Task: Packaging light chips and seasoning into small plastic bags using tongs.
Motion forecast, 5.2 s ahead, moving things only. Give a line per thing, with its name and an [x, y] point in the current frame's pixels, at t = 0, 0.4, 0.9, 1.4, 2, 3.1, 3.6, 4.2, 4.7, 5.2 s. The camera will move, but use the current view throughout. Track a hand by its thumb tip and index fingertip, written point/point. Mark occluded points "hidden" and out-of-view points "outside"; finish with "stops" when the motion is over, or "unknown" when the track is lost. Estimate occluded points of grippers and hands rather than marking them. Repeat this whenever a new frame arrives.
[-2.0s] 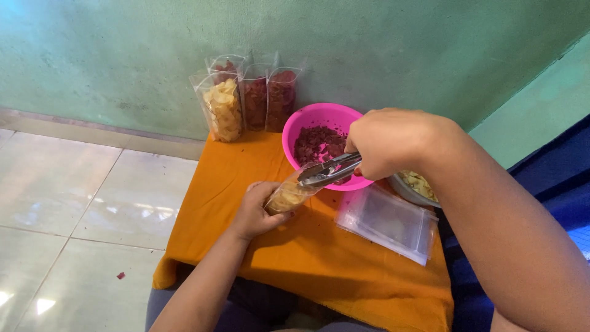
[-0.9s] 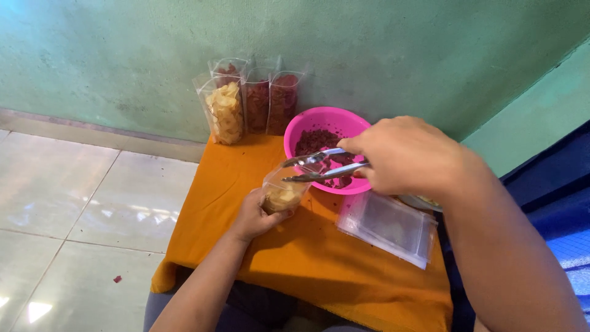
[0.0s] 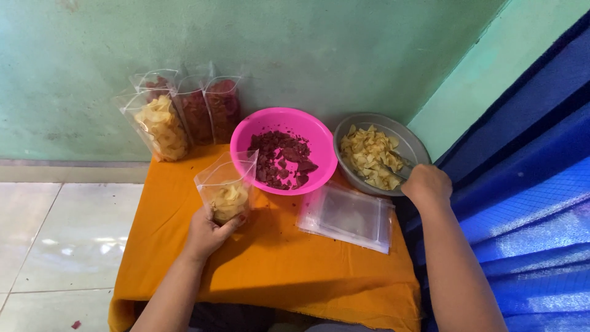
metal tongs: [398, 168] [389, 167] [404, 161] [393, 162] [392, 162] [407, 164] [410, 170] [383, 161] [300, 180] [286, 178]
clear zip bag partly filled with light chips: [228, 191] [223, 191] [223, 195] [223, 193] [223, 193] [223, 193] [225, 194] [237, 206] [239, 201] [235, 199]
left hand: [243, 216]/[233, 206] [242, 215]/[234, 208] [243, 222]/[234, 206] [243, 222]/[233, 204] [244, 220]/[235, 203] [243, 219]/[233, 204] [242, 219]/[229, 202] [235, 247]/[224, 179] [252, 240]/[243, 170] [248, 232]/[239, 171]
right hand: [410, 184]/[417, 182] [401, 184]/[406, 170] [423, 164]/[425, 170] [406, 173]/[408, 169] [410, 174]/[409, 165] [422, 175]/[429, 174] [424, 186]/[426, 173] [399, 182]/[402, 162] [338, 195]/[322, 172] [321, 191]/[306, 168]

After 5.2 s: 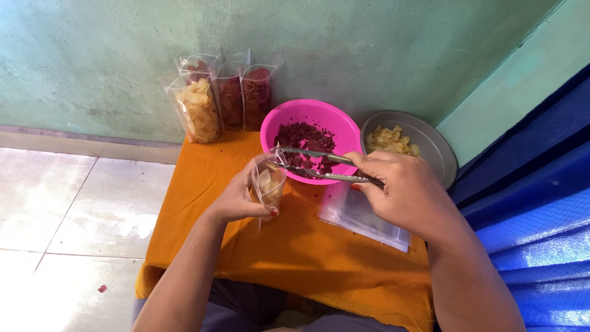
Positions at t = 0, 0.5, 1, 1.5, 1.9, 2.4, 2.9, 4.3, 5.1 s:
metal tongs: [324, 166] [382, 148] [432, 170] [414, 162] [410, 168] [418, 166] [396, 145] [338, 161] [328, 211]
clear zip bag partly filled with light chips: [268, 184] [256, 180] [257, 182] [259, 182] [259, 180] [257, 178] [266, 186] [245, 172] [249, 184]
left hand: [278, 217]/[274, 158] [263, 206]/[267, 162] [258, 210]/[258, 185] [253, 214]/[255, 198] [268, 208]/[259, 192] [275, 205]/[255, 182] [275, 209]/[264, 187] [260, 196]/[251, 188] [248, 196]/[248, 183]
right hand: [358, 181]/[345, 157] [402, 186]/[401, 146] [440, 193]/[456, 174] [427, 175]/[433, 163] [425, 187]/[430, 173] [436, 190]/[441, 173] [418, 173]/[417, 146] [363, 184]/[363, 150] [336, 229]/[347, 207]

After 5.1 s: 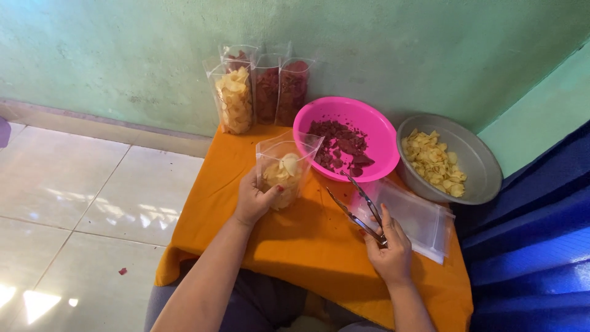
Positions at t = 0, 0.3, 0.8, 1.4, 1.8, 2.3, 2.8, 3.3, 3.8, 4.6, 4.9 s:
metal tongs: [360, 210] [360, 211] [361, 213] [356, 214] [354, 217] [352, 217] [349, 218] stops
left hand: [282, 184]/[281, 172] [272, 174]/[277, 165] [291, 185]/[287, 153] [294, 196]/[286, 174] stops
right hand: [368, 231]/[382, 207] [368, 230]/[383, 207] [368, 230]/[383, 207] [366, 236]/[373, 211] [360, 238]/[371, 211] [359, 236]/[367, 213] stops

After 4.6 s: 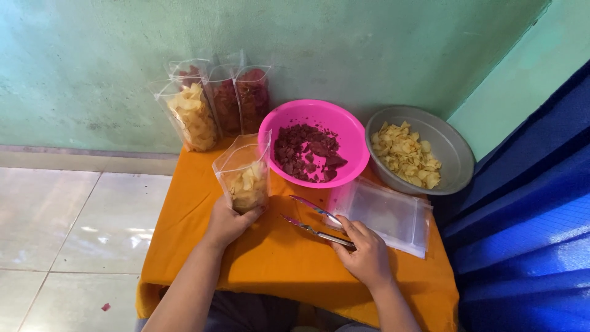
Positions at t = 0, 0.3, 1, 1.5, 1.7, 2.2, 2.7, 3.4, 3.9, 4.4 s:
metal tongs: [321, 222] [320, 222] [320, 223] [395, 205] [436, 165] [408, 153] [403, 150] [421, 159] [429, 158] [401, 162]
clear zip bag partly filled with light chips: [245, 177] [245, 177] [245, 177] [244, 177] [243, 178] [242, 177] [242, 177] [256, 183] [272, 186] [275, 186]
right hand: [335, 242]/[337, 217] [335, 242]/[337, 216] [335, 243]/[338, 217] [401, 224]/[407, 194] [444, 191]/[461, 165] [433, 163]/[429, 152] [424, 163]/[423, 160] [441, 174]/[439, 163] [445, 176]/[448, 158] [432, 177]/[423, 151]

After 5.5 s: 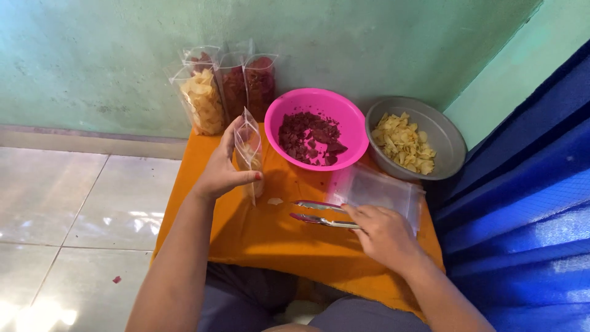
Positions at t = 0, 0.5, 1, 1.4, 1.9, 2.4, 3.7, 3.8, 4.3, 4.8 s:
metal tongs: [327, 214] [309, 207] [338, 156] [317, 149] [415, 146] [415, 158] [335, 160] [330, 161] [357, 161] [417, 189]
clear zip bag partly filled with light chips: [250, 157] [249, 158] [254, 160] [252, 158] [248, 153] [249, 154] [263, 163] [264, 162] [252, 157] [245, 160]
single light chip: [275, 201] [273, 198] [282, 129] hidden hidden hidden hidden hidden hidden hidden
left hand: [264, 181]/[241, 118] [267, 179]/[242, 127] [273, 180]/[248, 129] [269, 173]/[246, 127] [265, 173]/[245, 135] [275, 185]/[251, 157] [282, 193]/[248, 152] [282, 193]/[248, 152] [265, 182]/[259, 160] [268, 191]/[246, 158]
right hand: [354, 230]/[343, 208] [339, 216]/[324, 205] [375, 178]/[367, 160] [348, 168]/[344, 150] [434, 172]/[438, 143] [431, 170]/[435, 160] [363, 184]/[357, 154] [355, 189]/[349, 159] [375, 194]/[375, 162] [426, 218]/[436, 196]

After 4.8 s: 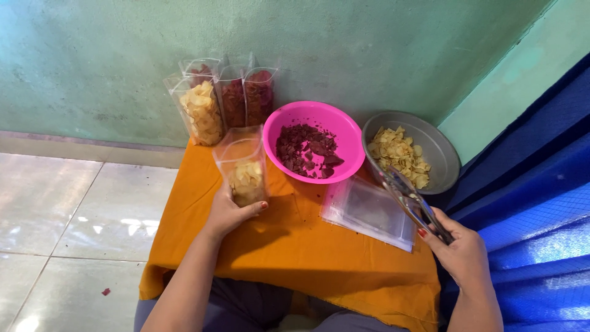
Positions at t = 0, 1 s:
metal tongs: [413, 203] [413, 161]
left hand: [266, 204]/[245, 170] [268, 202]/[254, 184]
right hand: [422, 233]/[432, 210] [430, 167]/[434, 171]

